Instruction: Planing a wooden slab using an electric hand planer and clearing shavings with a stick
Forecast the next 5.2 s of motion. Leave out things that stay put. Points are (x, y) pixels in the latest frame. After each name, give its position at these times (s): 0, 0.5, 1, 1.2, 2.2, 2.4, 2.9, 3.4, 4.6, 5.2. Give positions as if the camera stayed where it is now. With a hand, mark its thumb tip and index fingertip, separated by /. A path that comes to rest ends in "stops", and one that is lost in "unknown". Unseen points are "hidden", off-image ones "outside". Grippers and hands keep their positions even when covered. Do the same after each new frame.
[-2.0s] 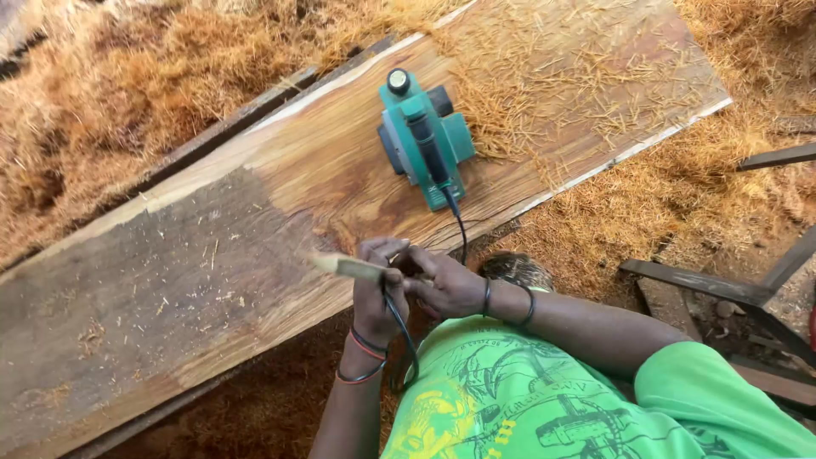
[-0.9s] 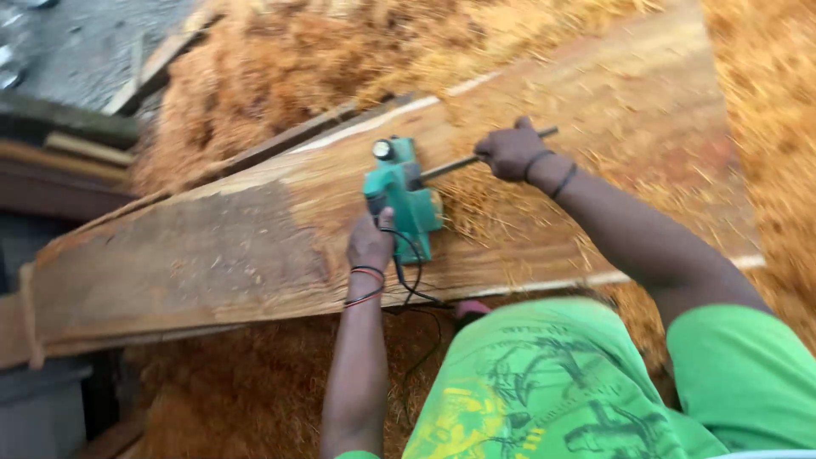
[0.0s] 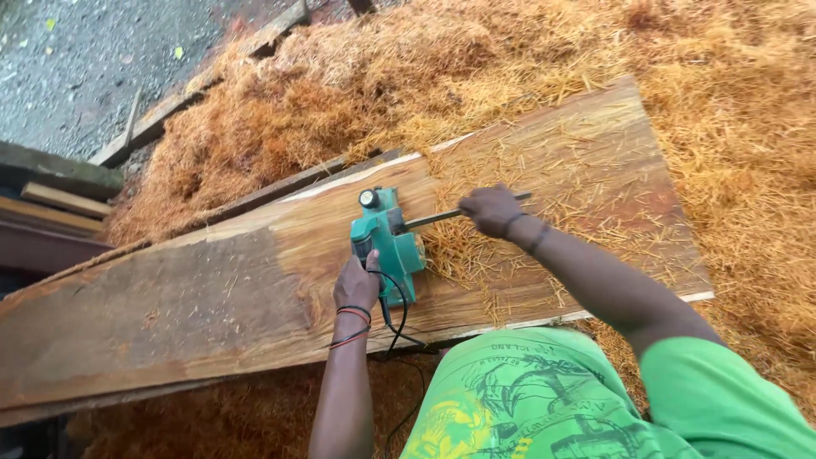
pointed wooden stick: (464, 212) (484, 220) (443, 222) (472, 222) (465, 218) (447, 221) (456, 228) (491, 236) (684, 174) (612, 139)
left hand: (373, 250)/(366, 270) (373, 252)/(366, 273) (372, 250)/(364, 269) (373, 254)/(364, 275) (372, 253)/(361, 271) (369, 253)/(356, 275) (364, 260)/(353, 278) stops
right hand: (466, 212)/(464, 212) (489, 227)/(495, 229) (431, 223)/(438, 226) (479, 226)/(482, 235) (467, 222)/(473, 222) (439, 221)/(439, 220) (453, 229)/(454, 232) (497, 248)/(503, 244) (686, 176)/(698, 171) (608, 162)/(615, 153)

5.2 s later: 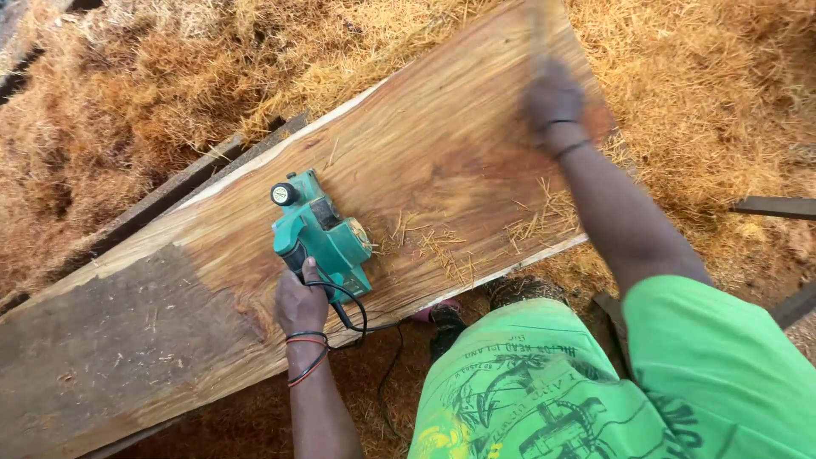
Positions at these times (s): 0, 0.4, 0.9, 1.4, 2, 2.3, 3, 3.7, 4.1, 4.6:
teal electric hand planer: (320, 238) (316, 233) (315, 232) (296, 252) (328, 318) (342, 347) (243, 200) (277, 289) (314, 335) (232, 200)
pointed wooden stick: (539, 54) (432, 262) (673, 107) (178, 429) (172, 378) (181, 351) (198, 363) (200, 357) (199, 352) (198, 360)
left hand: (308, 258)/(303, 282) (300, 258)/(294, 279) (279, 295)/(273, 283) (188, 430)/(213, 426) (185, 382)/(194, 395) (192, 356)/(174, 358) (207, 355)/(178, 347) (209, 353)/(183, 345) (207, 348)/(183, 340) (200, 353)/(185, 343)
right hand: (539, 82)/(544, 69) (466, 288)/(460, 277) (676, 136)/(666, 133) (320, 277)/(334, 237) (348, 344)/(359, 321) (368, 382)/(376, 358) (266, 222)/(273, 190) (302, 313)/(311, 285) (340, 375)/(350, 344) (248, 212)/(255, 183)

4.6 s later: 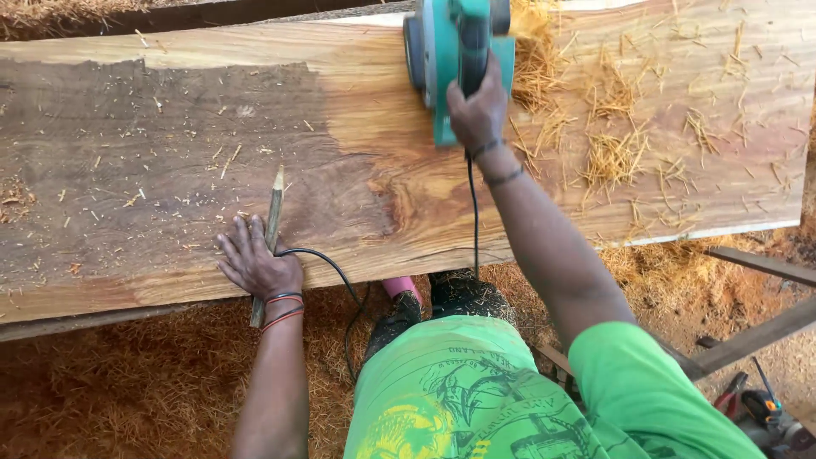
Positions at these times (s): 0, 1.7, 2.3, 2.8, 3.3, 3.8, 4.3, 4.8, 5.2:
teal electric hand planer: (456, 54) (459, 44) (531, 261) (516, 117) (501, 49) (548, 259) (539, 101) (522, 41) (567, 236)
pointed wooden stick: (270, 242) (263, 243) (261, 227) (261, 239) (260, 243) (258, 234) (260, 242) (257, 242) (254, 234)
right hand: (452, 79)/(480, 47) (463, 29)/(479, 26) (523, 305)/(543, 283) (509, 156)/(540, 124) (498, 54)/(524, 23) (541, 312)/(564, 290) (528, 141)/(561, 109) (519, 48)/(558, 11) (556, 286)/(577, 263)

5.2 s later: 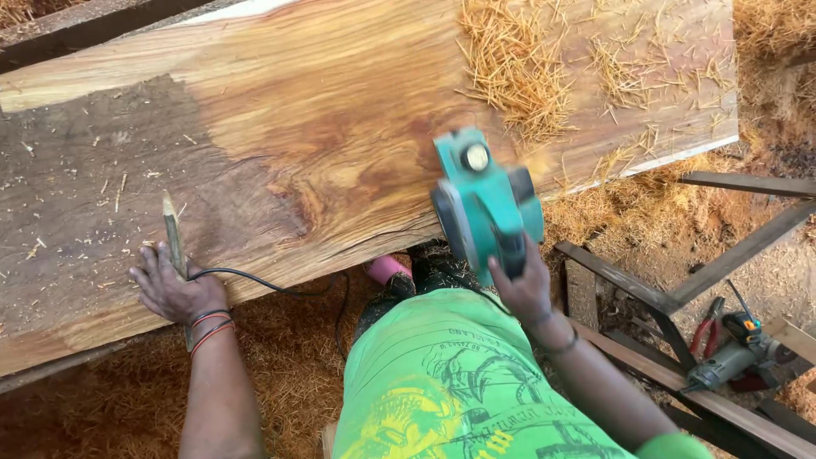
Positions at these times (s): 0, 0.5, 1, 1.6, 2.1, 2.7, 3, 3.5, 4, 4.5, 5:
teal electric hand planer: (486, 208) (458, 106) outside (505, 235) (456, 54) (449, 18) (511, 188) (456, 29) outside (463, 100) (463, 100)
pointed wooden stick: (179, 264) (179, 267) (176, 269) (196, 240) (239, 228) (234, 226) (234, 224) (234, 226) (236, 229) (278, 242) (445, 252)
left hand: (190, 266)/(162, 244) (186, 263)/(163, 242) (186, 265)/(161, 247) (203, 242)/(191, 229) (242, 219)/(220, 195) (245, 230)/(217, 195) (246, 225)/(216, 192) (238, 217)/(219, 195) (243, 221)/(220, 197) (298, 237)/(302, 235) (508, 272)/(510, 220)
right hand: (489, 259)/(509, 231) (461, 153)/(485, 117) outside (508, 273)/(532, 241) (452, 96)/(480, 47) (447, 48)/outside (514, 238)/(542, 202) (455, 73)/(486, 20) (417, 2)/outside (490, 215)/(487, 191) (458, 247)/(448, 241)

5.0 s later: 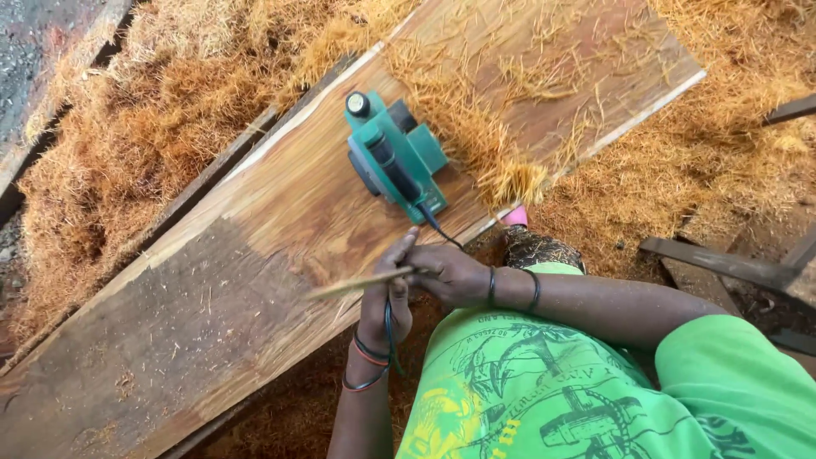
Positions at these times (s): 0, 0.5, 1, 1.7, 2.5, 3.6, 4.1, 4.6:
teal electric hand planer: (393, 154) (396, 151) (396, 148) (397, 148) (394, 153) (388, 155) (400, 180) (420, 243)
pointed wooden stick: (376, 278) (510, 81) (456, 112) (492, 86) (496, 28) (306, 271) (253, 350) (256, 319)
left hand: (398, 278)/(415, 237) (385, 163)/(370, 183) (385, 167)/(375, 196) (382, 167)/(378, 198) (390, 172)/(377, 196) (332, 266)/(358, 281) (268, 353)/(277, 369) (265, 321)/(255, 327)
right hand: (408, 272)/(398, 269) (516, 84)/(518, 83) (443, 122)/(442, 123) (505, 100)/(514, 101) (529, 58)/(524, 57) (399, 221)/(397, 193) (404, 210)/(412, 176) (433, 285)/(444, 248)

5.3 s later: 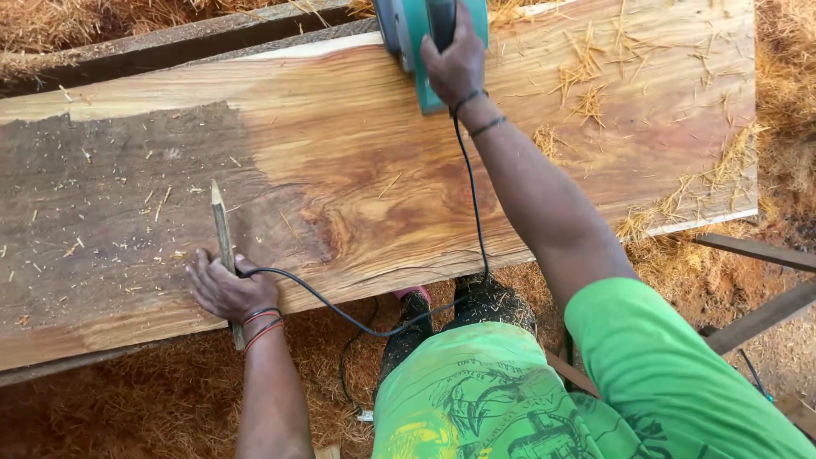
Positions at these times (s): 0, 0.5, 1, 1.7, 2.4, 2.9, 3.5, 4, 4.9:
teal electric hand planer: (427, 32) (450, 184) (440, 207) (391, 21) (435, 265) (384, 87) (423, 137) (466, 209) (459, 129)
left hand: (237, 261)/(222, 258) (237, 252)/(223, 258) (230, 248)/(220, 256) (226, 251)/(216, 258) (229, 248)/(219, 254) (225, 251)/(218, 257) (222, 253)/(215, 257) (223, 247)/(217, 254) (221, 254)/(215, 258)
right hand: (424, 36)/(449, 0) (442, 229)/(467, 192) (439, 259)/(464, 223) (388, 32)/outside (437, 323)/(460, 283) (382, 124)/(409, 73) (422, 180)/(452, 134) (466, 260)/(494, 224) (449, 172)/(480, 129)

